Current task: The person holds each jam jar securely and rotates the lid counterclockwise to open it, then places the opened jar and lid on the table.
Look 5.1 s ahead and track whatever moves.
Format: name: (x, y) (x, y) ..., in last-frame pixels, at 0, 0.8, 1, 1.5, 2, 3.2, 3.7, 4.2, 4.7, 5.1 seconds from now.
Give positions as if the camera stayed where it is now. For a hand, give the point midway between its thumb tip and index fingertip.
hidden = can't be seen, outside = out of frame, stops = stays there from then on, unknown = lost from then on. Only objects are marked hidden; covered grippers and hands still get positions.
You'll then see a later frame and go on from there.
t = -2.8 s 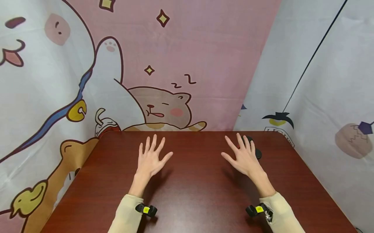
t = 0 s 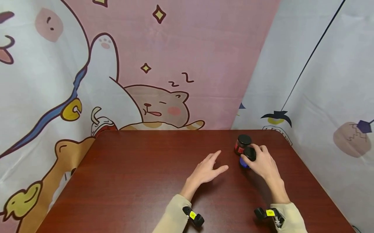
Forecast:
blue-label jam jar: (246, 160) (242, 164) (241, 164) (239, 163) (239, 162) (225, 158) (215, 157) (204, 158) (196, 157) (193, 157)
black lid with white inside: (250, 153) (246, 157) (245, 158) (244, 159) (244, 157) (230, 152) (220, 151) (208, 152) (200, 151) (197, 150)
left hand: (228, 158) (241, 164) (244, 165) (248, 164) (248, 163) (236, 159) (226, 159) (215, 159) (206, 159) (204, 159)
right hand: (251, 151) (247, 156) (246, 157) (245, 159) (246, 157) (231, 153) (220, 152) (208, 153) (199, 153) (196, 152)

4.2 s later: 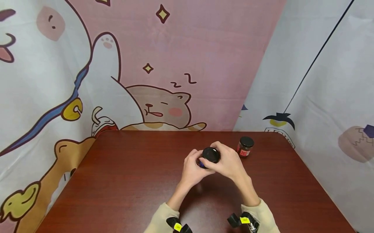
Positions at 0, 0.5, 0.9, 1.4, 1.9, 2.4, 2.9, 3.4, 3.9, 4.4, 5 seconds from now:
blue-label jam jar: (206, 161) (198, 160) (196, 160) (196, 160) (194, 159) (192, 158) (191, 157) (191, 158) stops
black lid with white inside: (211, 155) (202, 154) (200, 153) (199, 153) (197, 153) (196, 153) (195, 151) (198, 152) (198, 153) (199, 154) (199, 156)
left hand: (217, 162) (208, 162) (206, 162) (205, 162) (203, 162) (203, 162) (202, 160) (203, 160) (203, 161) (204, 162) (203, 165)
right hand: (211, 155) (201, 155) (198, 155) (197, 155) (199, 155) (197, 155) (199, 151) (199, 152) (199, 156) (199, 157) (199, 159)

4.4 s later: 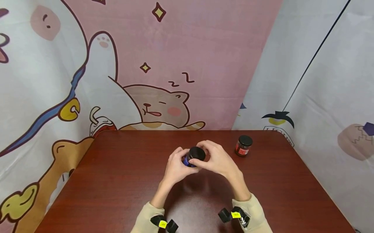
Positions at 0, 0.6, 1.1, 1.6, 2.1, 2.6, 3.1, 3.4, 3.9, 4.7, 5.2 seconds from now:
blue-label jam jar: (191, 159) (190, 160) (189, 160) (189, 158) (186, 156) (180, 154) (176, 152) (173, 152) (171, 152) (167, 152) (164, 152)
black lid with white inside: (197, 154) (197, 156) (196, 156) (198, 151) (198, 149) (198, 147) (197, 146) (195, 147) (190, 151) (185, 154) (183, 155)
left hand: (202, 162) (202, 164) (201, 164) (199, 162) (195, 158) (189, 155) (185, 153) (182, 152) (179, 152) (174, 153) (172, 153)
right hand: (197, 157) (197, 158) (197, 157) (198, 153) (201, 150) (200, 148) (197, 148) (195, 150) (192, 152) (189, 156) (186, 156)

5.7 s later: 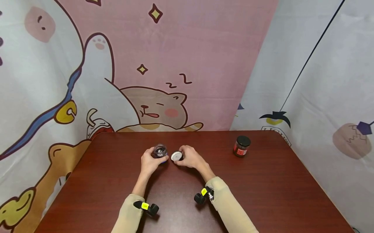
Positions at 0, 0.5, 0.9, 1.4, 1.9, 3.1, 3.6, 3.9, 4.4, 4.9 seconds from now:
left hand: (167, 153) (163, 153) (161, 153) (161, 153) (160, 151) (156, 142) (160, 138) (165, 137) (176, 140) (186, 144)
right hand: (181, 158) (178, 158) (177, 158) (177, 156) (178, 157) (181, 150) (186, 145) (191, 142) (201, 139) (212, 137)

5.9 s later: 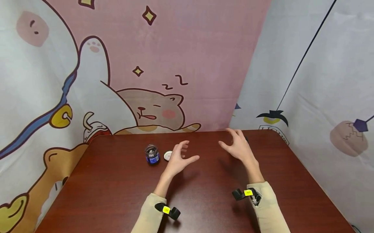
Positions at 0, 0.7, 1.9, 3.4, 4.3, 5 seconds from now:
red-label jam jar with black lid: (239, 145) (238, 145) (236, 148) (232, 151) (230, 150) (229, 146)
left hand: (198, 149) (204, 151) (223, 154) (235, 155) (237, 152) (236, 149)
right hand: (228, 136) (239, 136) (240, 143) (236, 149) (234, 148) (233, 143)

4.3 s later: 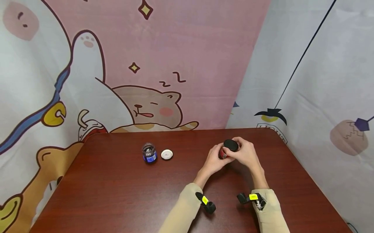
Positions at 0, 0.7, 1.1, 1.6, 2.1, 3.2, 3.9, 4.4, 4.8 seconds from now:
red-label jam jar with black lid: (228, 149) (228, 145) (225, 144) (221, 145) (214, 146) (197, 147) (191, 146) stops
left hand: (235, 151) (234, 147) (232, 147) (227, 148) (222, 149) (205, 153) (198, 150) (197, 152) (196, 155)
right hand: (232, 146) (232, 142) (229, 141) (223, 142) (217, 144) (199, 147) (191, 143) (191, 145) (188, 146)

